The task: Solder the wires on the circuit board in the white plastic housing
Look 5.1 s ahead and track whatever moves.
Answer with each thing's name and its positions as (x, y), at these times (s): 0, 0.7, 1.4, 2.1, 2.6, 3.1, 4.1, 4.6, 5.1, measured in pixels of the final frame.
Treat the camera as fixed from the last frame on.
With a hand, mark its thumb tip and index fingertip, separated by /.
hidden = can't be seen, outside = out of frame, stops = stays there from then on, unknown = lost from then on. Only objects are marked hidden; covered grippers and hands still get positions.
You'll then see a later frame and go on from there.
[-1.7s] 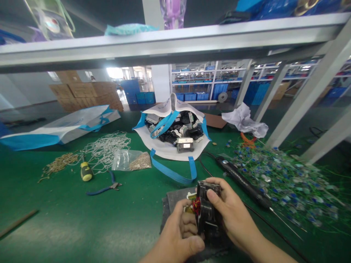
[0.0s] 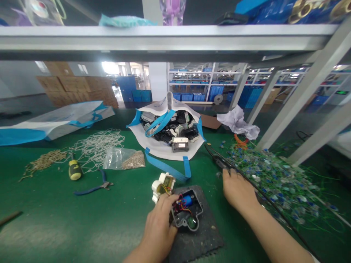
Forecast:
white plastic housing with circuit board: (163, 187) (165, 186) (165, 185) (177, 187) stops
black plastic casing with blue battery: (186, 209) (187, 210) (186, 212) (188, 219) stops
black corded electric screwdriver: (241, 183) (242, 180) (244, 173) (224, 169) (223, 171) (262, 164) (233, 174) (235, 173) (236, 183)
thin white rubber gasket: (185, 221) (184, 224) (184, 225) (184, 235) (187, 245) (191, 221) (190, 189) (169, 178) (173, 195)
left hand: (171, 220)/(179, 197) (171, 217)/(172, 188) (172, 217)/(174, 189) (171, 221)/(183, 196) (183, 244)/(189, 230) (177, 220)/(181, 220) (187, 184)/(187, 187) (166, 171)/(160, 182) (172, 193)/(171, 199)

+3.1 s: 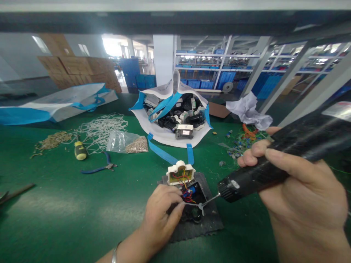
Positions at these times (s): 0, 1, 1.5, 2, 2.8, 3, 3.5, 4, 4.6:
black corded electric screwdriver: (291, 152) (255, 161) (258, 160) (255, 171) (251, 185) stops
thin white rubber gasket: (195, 206) (195, 175) (173, 163) (177, 180) (169, 169) (168, 166) (177, 168) (179, 163) (180, 169)
left hand: (181, 204)/(184, 205) (192, 170)/(192, 174) (170, 156)/(164, 167) (176, 178)/(175, 184) (162, 166)/(165, 165) (168, 172)/(170, 163) (170, 173)/(169, 169) (170, 172)/(174, 163) (171, 177)/(175, 174)
right hand: (269, 150)/(277, 131) (219, 171)/(223, 150) (223, 169)/(227, 148) unknown

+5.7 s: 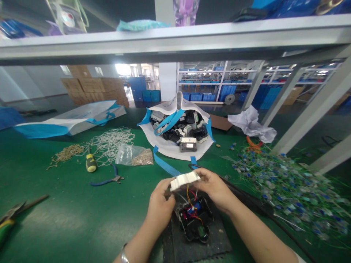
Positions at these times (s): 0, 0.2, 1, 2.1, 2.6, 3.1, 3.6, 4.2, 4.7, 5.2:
white plastic housing with circuit board: (185, 181) (186, 180) (182, 185) (185, 191) (189, 178) (189, 180) (186, 181) (182, 188) (180, 190) (179, 196)
black plastic casing with blue battery: (195, 220) (195, 220) (195, 220) (195, 220) (195, 220) (195, 220) (195, 220) (195, 220) (195, 220) (191, 229)
black corded electric screwdriver: (248, 199) (248, 199) (248, 199) (248, 199) (248, 199) (248, 199) (248, 199) (248, 199) (248, 199) (234, 190)
thin white rubber gasket: (180, 196) (179, 198) (177, 200) (172, 196) (164, 186) hidden hidden hidden hidden hidden
left hand: (172, 196)/(178, 181) (172, 197)/(181, 185) (178, 189)/(181, 183) (174, 186)/(176, 187) (164, 186)/(165, 184) (123, 145)/(115, 130) (178, 191)/(175, 176) (180, 194)/(177, 183) (176, 191)/(175, 184) (172, 185)/(173, 189)
right hand: (191, 183)/(191, 177) (192, 181)/(191, 176) (192, 193)/(187, 179) (186, 202)/(179, 177) (188, 181)/(185, 175) (191, 178)/(186, 174) (192, 177)/(186, 176) (184, 185)/(184, 185) (182, 186)/(181, 187) (216, 183)/(215, 180)

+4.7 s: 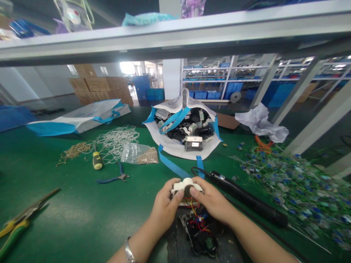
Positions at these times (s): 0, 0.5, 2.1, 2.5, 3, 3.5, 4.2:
white plastic housing with circuit board: (187, 191) (186, 197) (194, 207) stops
black plastic casing with blue battery: (201, 231) (201, 234) (205, 245) stops
black corded electric screwdriver: (250, 199) (246, 193) (231, 164) (232, 165) (229, 170) (230, 169) (230, 167)
left hand: (183, 191)/(182, 184) (180, 186)/(180, 190) (187, 198)/(187, 200) (187, 198)/(188, 200) (188, 198)/(190, 200) (188, 197)/(193, 194) (188, 200)/(193, 192)
right hand: (189, 188)/(188, 188) (225, 185)/(223, 182) (208, 165)/(221, 144) (207, 167)/(220, 145) (203, 170)/(214, 155) unknown

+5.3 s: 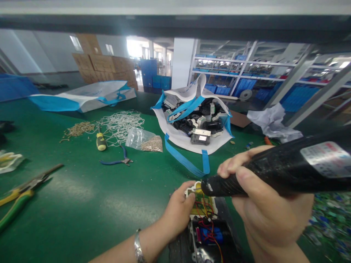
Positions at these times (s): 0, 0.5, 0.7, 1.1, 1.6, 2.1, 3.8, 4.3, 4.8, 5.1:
white plastic housing with circuit board: (201, 202) (202, 202) (202, 202) (201, 202) (202, 202) (202, 203) (203, 204) (205, 205) (216, 216) (224, 220)
black plastic casing with blue battery: (212, 241) (212, 241) (212, 241) (212, 241) (212, 241) (212, 241) (212, 241) (212, 241) (217, 249) (220, 253)
black corded electric screwdriver: (281, 169) (281, 169) (281, 168) (280, 165) (279, 166) (278, 167) (297, 146) (250, 174) (259, 202) (259, 202)
left hand: (195, 194)/(200, 187) (195, 194)/(201, 187) (195, 195)/(200, 187) (195, 195)/(201, 187) (195, 195)/(201, 187) (196, 195)/(201, 187) (195, 196)/(198, 194) (200, 199)/(200, 194) (198, 194)/(199, 189) (191, 185)/(195, 186)
right hand: (239, 168)/(257, 159) (239, 169)/(255, 158) (237, 168)/(252, 155) (239, 166)/(255, 156) (238, 166)/(252, 157) (237, 167)/(251, 157) (266, 143)/(279, 141) (240, 173)/(241, 168) (228, 215)/(217, 200) (239, 225)/(224, 205)

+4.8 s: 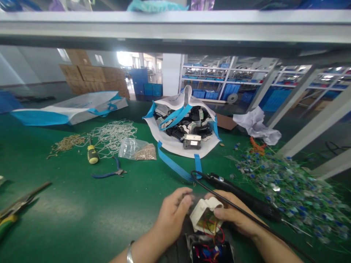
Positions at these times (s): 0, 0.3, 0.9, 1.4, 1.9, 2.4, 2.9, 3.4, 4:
white plastic housing with circuit board: (206, 216) (214, 219) (216, 220) (214, 218) (215, 218) (216, 219) (216, 217) (209, 212) (183, 192)
black plastic casing with blue battery: (211, 249) (215, 252) (204, 240) (206, 237) (210, 243) (203, 237) (204, 237) (205, 238) (198, 228)
left hand: (189, 197)/(191, 192) (183, 189)/(187, 190) (196, 186)/(195, 184) (99, 146)/(97, 138) (196, 179)/(194, 175) (188, 182)/(189, 184) (124, 138)/(119, 137) (167, 171)/(165, 167) (178, 184)/(177, 189)
right hand: (216, 213)/(207, 200) (226, 221)/(213, 205) (229, 218)/(216, 202) (226, 216)/(213, 203) (230, 220)/(217, 202) (229, 217)/(215, 202) (227, 215)/(213, 202) (219, 208)/(207, 193) (225, 216)/(204, 188)

